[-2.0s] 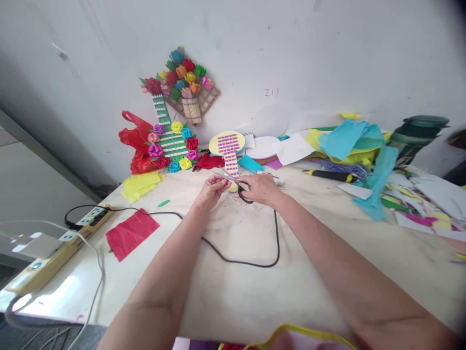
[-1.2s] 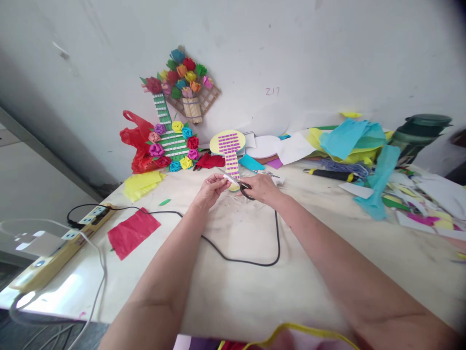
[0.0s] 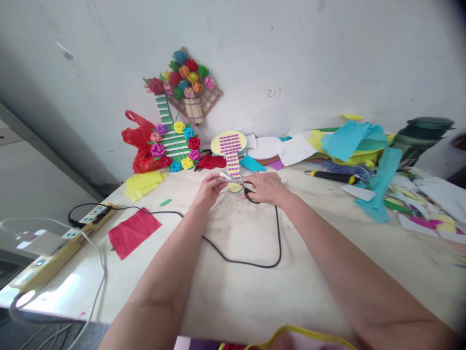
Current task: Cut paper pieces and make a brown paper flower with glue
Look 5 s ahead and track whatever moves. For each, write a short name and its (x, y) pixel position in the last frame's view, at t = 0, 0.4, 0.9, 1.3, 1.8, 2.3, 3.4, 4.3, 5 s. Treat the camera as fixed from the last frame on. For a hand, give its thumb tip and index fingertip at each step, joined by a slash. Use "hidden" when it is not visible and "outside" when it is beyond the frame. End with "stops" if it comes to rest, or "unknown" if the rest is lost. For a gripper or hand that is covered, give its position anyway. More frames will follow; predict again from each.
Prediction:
right hand: (243, 196)/(243, 182) (243, 195)/(243, 181) (244, 193)/(243, 180) (244, 192)/(242, 179) (246, 192)/(241, 176) (247, 189)/(242, 177) (247, 186)/(242, 177) (242, 194)/(244, 188) (243, 195)/(243, 186)

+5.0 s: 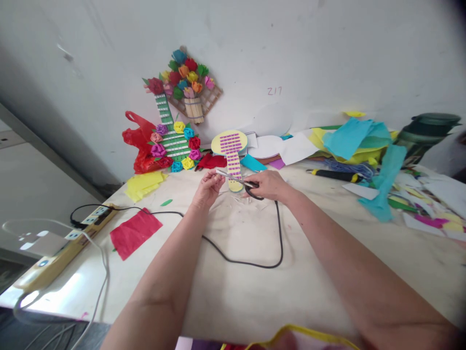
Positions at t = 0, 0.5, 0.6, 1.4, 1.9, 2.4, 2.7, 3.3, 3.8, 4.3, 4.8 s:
black-handled scissors: (243, 183) (244, 182) (244, 182) (243, 182) (243, 182) (242, 183) (243, 183) (244, 182) (248, 175) (251, 172) (248, 177)
small white paper strip: (222, 173) (222, 172) (222, 172) (223, 172) (222, 172) (225, 174) (225, 174) (228, 175) (231, 178) (237, 181) (237, 187)
left hand: (219, 177)/(216, 172) (219, 177)/(213, 170) (219, 177)/(213, 170) (221, 178)/(216, 171) (221, 177)/(215, 171) (226, 180)/(219, 172) (225, 179)/(219, 172) (225, 179)/(221, 171) (228, 179)/(226, 174) (234, 183)/(231, 178) (236, 184)/(238, 185)
right hand: (244, 194)/(244, 186) (245, 192)/(242, 182) (245, 191)/(242, 182) (244, 192)/(242, 182) (243, 192)/(240, 181) (243, 193)/(241, 183) (244, 192)/(240, 183) (244, 188)/(245, 185) (242, 181)/(241, 175) (242, 176)/(244, 172) (245, 186)/(239, 175)

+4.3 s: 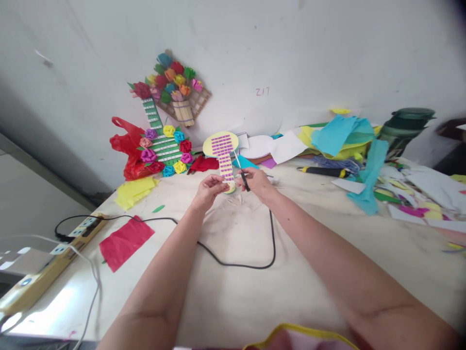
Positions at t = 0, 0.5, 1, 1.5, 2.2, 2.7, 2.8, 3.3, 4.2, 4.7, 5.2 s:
black-handled scissors: (242, 173) (239, 179) (240, 176) (239, 180) (234, 185) stops
small white paper strip: (229, 183) (229, 190) (230, 188) (218, 169) (216, 173) stops
left hand: (226, 186)/(222, 180) (227, 186)/(230, 187) (228, 192)/(230, 191) (219, 179)/(219, 177) stops
right hand: (233, 178)/(235, 173) (236, 188)/(230, 177) (237, 184)/(233, 173) (234, 186)/(233, 180) (232, 193)/(233, 189) (230, 194)/(232, 189) (230, 195)/(231, 188) (231, 193)/(234, 188) stops

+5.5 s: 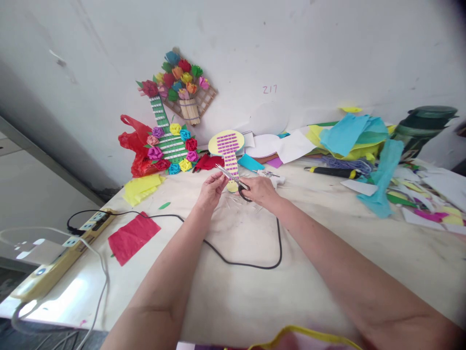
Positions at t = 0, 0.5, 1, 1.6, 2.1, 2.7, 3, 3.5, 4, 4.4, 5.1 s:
black-handled scissors: (238, 182) (237, 184) (237, 182) (239, 183) (239, 183) (238, 183) (238, 183) (239, 181) (241, 181) (245, 175) (250, 173)
small white paper strip: (224, 172) (225, 173) (225, 173) (225, 173) (225, 173) (226, 173) (226, 173) (226, 173) (225, 176) (235, 183) (237, 181)
left hand: (225, 178)/(221, 174) (228, 179)/(224, 175) (226, 177)/(223, 173) (226, 177)/(221, 175) (227, 179)/(223, 175) (228, 178)/(223, 175) (228, 178)/(223, 175) (226, 178)/(223, 176) (223, 177)/(218, 176) (235, 179)/(231, 179) (237, 178)/(229, 176)
right hand: (238, 191)/(240, 186) (237, 191)/(238, 183) (236, 190)/(238, 185) (237, 189)/(237, 188) (238, 191)/(240, 185) (237, 191)/(239, 185) (237, 191)/(240, 186) (237, 188)/(240, 186) (238, 190)/(238, 183) (237, 182)/(239, 172) (242, 176)/(245, 171)

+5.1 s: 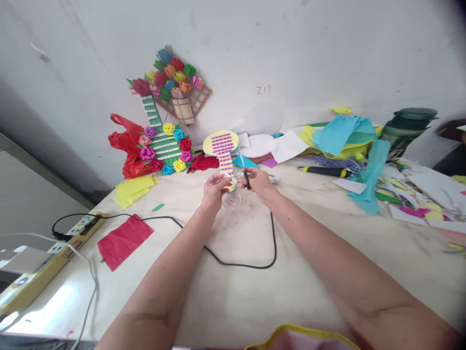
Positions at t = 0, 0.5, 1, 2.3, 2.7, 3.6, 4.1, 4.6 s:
black-handled scissors: (245, 173) (240, 174) (237, 181) (237, 186) stops
small white paper strip: (232, 182) (231, 183) (220, 176) (216, 179) stops
left hand: (231, 179)/(223, 177) (231, 178)/(228, 182) (217, 173)/(218, 176) (210, 175)/(211, 175) stops
right hand: (237, 176)/(240, 172) (234, 182)/(235, 173) (236, 188)/(237, 181) (241, 193)/(239, 187) stops

